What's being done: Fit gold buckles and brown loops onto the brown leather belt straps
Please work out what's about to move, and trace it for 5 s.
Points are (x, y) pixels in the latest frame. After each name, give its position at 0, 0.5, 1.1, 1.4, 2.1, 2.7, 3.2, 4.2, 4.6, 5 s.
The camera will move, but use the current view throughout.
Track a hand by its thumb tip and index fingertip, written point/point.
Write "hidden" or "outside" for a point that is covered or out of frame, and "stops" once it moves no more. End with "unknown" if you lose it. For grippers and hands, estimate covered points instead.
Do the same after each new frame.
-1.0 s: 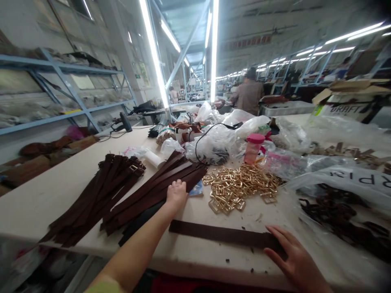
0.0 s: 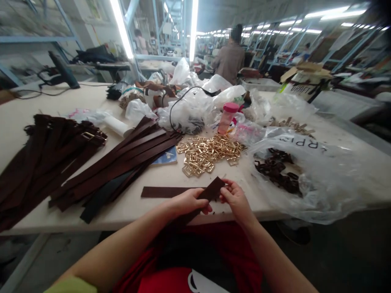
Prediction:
brown leather strap: (183, 216) (191, 200) (200, 202) (192, 202) (195, 207) (188, 200) (186, 195) (188, 204) (190, 209) (190, 208)
small brown loop: hidden (257, 167) (246, 173) (226, 179) (220, 191) (202, 187) (199, 180) (203, 194) (206, 200) hidden
gold buckle: hidden hidden hidden hidden hidden hidden (213, 166) (219, 182) (221, 190) (216, 191)
left hand: (207, 205)/(211, 202) (208, 193)/(209, 193) (215, 195)/(214, 198) (209, 192)/(210, 196) (212, 204)/(215, 201) (203, 189)/(202, 194) (200, 180)/(199, 188) (206, 193)/(206, 198) (208, 199)/(207, 205) (211, 197)/(211, 203)
right hand: (220, 187)/(220, 181) (261, 166)/(261, 166) (244, 173)/(240, 168) (232, 177)/(224, 177) (225, 189)/(221, 188) (217, 168)/(217, 168) (208, 170)/(213, 166) (218, 175)/(211, 174) (219, 182)/(214, 179) (221, 177)/(216, 178)

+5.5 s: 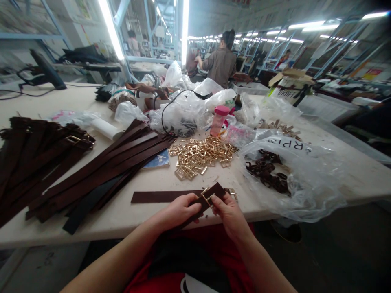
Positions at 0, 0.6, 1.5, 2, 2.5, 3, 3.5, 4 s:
brown leather strap: (185, 214) (184, 219) (184, 221) (182, 226) (185, 219) (186, 210) (192, 210) (185, 212)
gold buckle: (206, 198) (202, 206) (202, 208) (202, 213) (199, 202) (201, 197) (203, 201) (204, 199)
small brown loop: hidden hidden hidden hidden hidden hidden (245, 159) (231, 181)
left hand: (203, 205)/(203, 209) (206, 207)/(202, 211) (206, 211)/(202, 214) (207, 216)/(204, 221) (208, 206)/(199, 210) (207, 199)/(205, 197) (208, 201)/(206, 199) (210, 201)/(206, 194)
right hand: (213, 197)/(211, 195) (212, 202)/(208, 200) (211, 208)/(207, 202) (211, 211)/(212, 210) (211, 206)/(205, 203) (240, 175)/(234, 175) (242, 160)/(244, 161) (235, 184)/(233, 173)

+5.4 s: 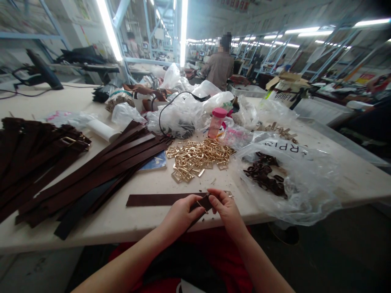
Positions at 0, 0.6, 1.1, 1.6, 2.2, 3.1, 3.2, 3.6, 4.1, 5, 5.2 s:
brown leather strap: (177, 225) (176, 233) (175, 223) (172, 230) (172, 251) (172, 237) (172, 238) (169, 248) (173, 256) (186, 193) (182, 194)
small brown loop: hidden hidden hidden hidden (203, 222) (200, 227) (201, 227) (201, 231) (205, 237) (216, 196) (216, 196)
gold buckle: (201, 208) (203, 211) (203, 213) (208, 217) (216, 219) (222, 222) (220, 226) (222, 228) (224, 231) (229, 196) (228, 196)
small brown loop: (208, 201) (209, 206) (208, 215) (202, 219) (209, 218) (212, 220) (212, 223) (212, 226) (213, 233) (221, 196) (222, 195)
left hand: (204, 209)/(205, 204) (200, 214)/(204, 199) (201, 213)/(204, 198) (199, 218)/(199, 201) (201, 228)/(200, 232) (200, 235)/(200, 239) (201, 235)/(199, 237) (201, 239)/(200, 240) (200, 244)/(199, 254) (186, 193)/(185, 193) (183, 193)/(183, 193)
right hand: (209, 198)/(206, 193) (207, 206)/(204, 207) (208, 209)/(204, 204) (205, 221)/(204, 226) (208, 222)/(215, 224) (208, 218)/(207, 216) (207, 222)/(206, 219) (207, 226)/(206, 223) (215, 224)/(204, 225) (224, 191)/(228, 181) (216, 198)/(220, 184)

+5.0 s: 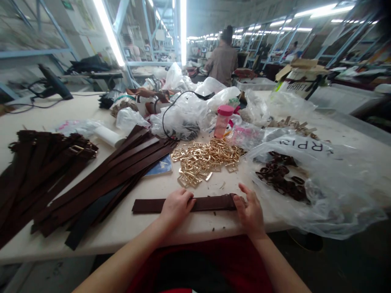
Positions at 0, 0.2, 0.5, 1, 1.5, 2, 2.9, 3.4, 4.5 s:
brown leather strap: (193, 205) (189, 206) (190, 210) (176, 212) stops
brown leather strap: hidden hidden hidden (114, 174) (122, 181) (183, 215) (187, 212) (185, 224) (180, 241)
small brown loop: hidden hidden hidden hidden hidden hidden (265, 168) (231, 195) (214, 217)
left hand: (194, 200)/(192, 199) (191, 200)/(191, 199) (192, 193)/(193, 192) (143, 173)/(142, 168) (139, 179)/(148, 167) (201, 206)/(202, 206) (201, 205)/(199, 208) (203, 216)/(203, 213) (211, 231)/(210, 233)
right hand: (235, 198)/(239, 186) (226, 205)/(230, 188) (229, 200)/(230, 185) (215, 201)/(217, 191) (207, 206)/(206, 193) (216, 193)/(215, 192) (261, 171)/(262, 171) (238, 190)/(230, 194) (219, 214)/(215, 212)

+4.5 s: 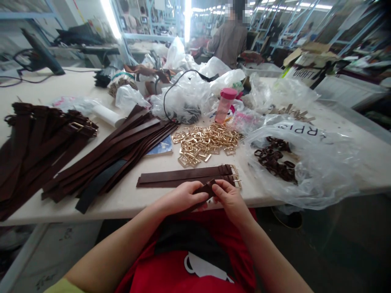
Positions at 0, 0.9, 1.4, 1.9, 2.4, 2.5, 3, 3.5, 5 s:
brown leather strap: (180, 205) (187, 196) (185, 190) (182, 191) (183, 196) (185, 196) (184, 201) (185, 207) (186, 205)
small brown loop: (211, 188) (202, 182) (200, 177) (195, 177) (198, 183) (200, 183) hidden hidden hidden
gold buckle: hidden hidden (229, 147) (225, 149) (214, 171) (214, 171) (207, 187) (203, 193) (203, 195)
left hand: (208, 197)/(207, 200) (206, 184)/(200, 192) (204, 175)/(201, 182) (202, 177)/(201, 179) (205, 184)/(205, 184) (206, 186)/(206, 186) (206, 196)/(206, 198) (208, 197)/(204, 202) (210, 201)/(205, 206)
right hand: (215, 184)/(212, 184) (235, 160)/(233, 161) (224, 151)/(228, 145) (224, 149)/(224, 145) (218, 170)/(217, 166) (218, 171)/(217, 167) (211, 180)/(211, 183) (218, 186)/(212, 188) (211, 193)/(213, 190)

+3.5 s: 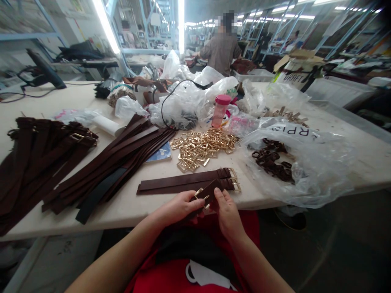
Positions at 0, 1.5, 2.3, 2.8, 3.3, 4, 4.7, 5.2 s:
brown leather strap: (185, 212) (185, 210) (183, 224) (183, 224) (180, 219) (181, 213) (191, 199) (188, 203)
gold buckle: (202, 198) (202, 199) (203, 209) (202, 209) (202, 205) (200, 198) (203, 192) (205, 191)
small brown loop: hidden hidden hidden hidden hidden hidden (263, 150) (251, 155)
left hand: (207, 202)/(203, 206) (209, 205)/(204, 210) (207, 213)/(210, 220) (208, 212)/(206, 221) (207, 211)/(205, 215) (202, 202)/(203, 189) (206, 189)/(203, 193) (208, 190)/(204, 192)
right hand: (216, 190)/(211, 192) (210, 197)/(211, 194) (217, 201)/(213, 201) (212, 208)/(210, 204) (210, 212)/(208, 206) (205, 206)/(200, 197) (263, 149)/(261, 150) (251, 155)/(252, 159)

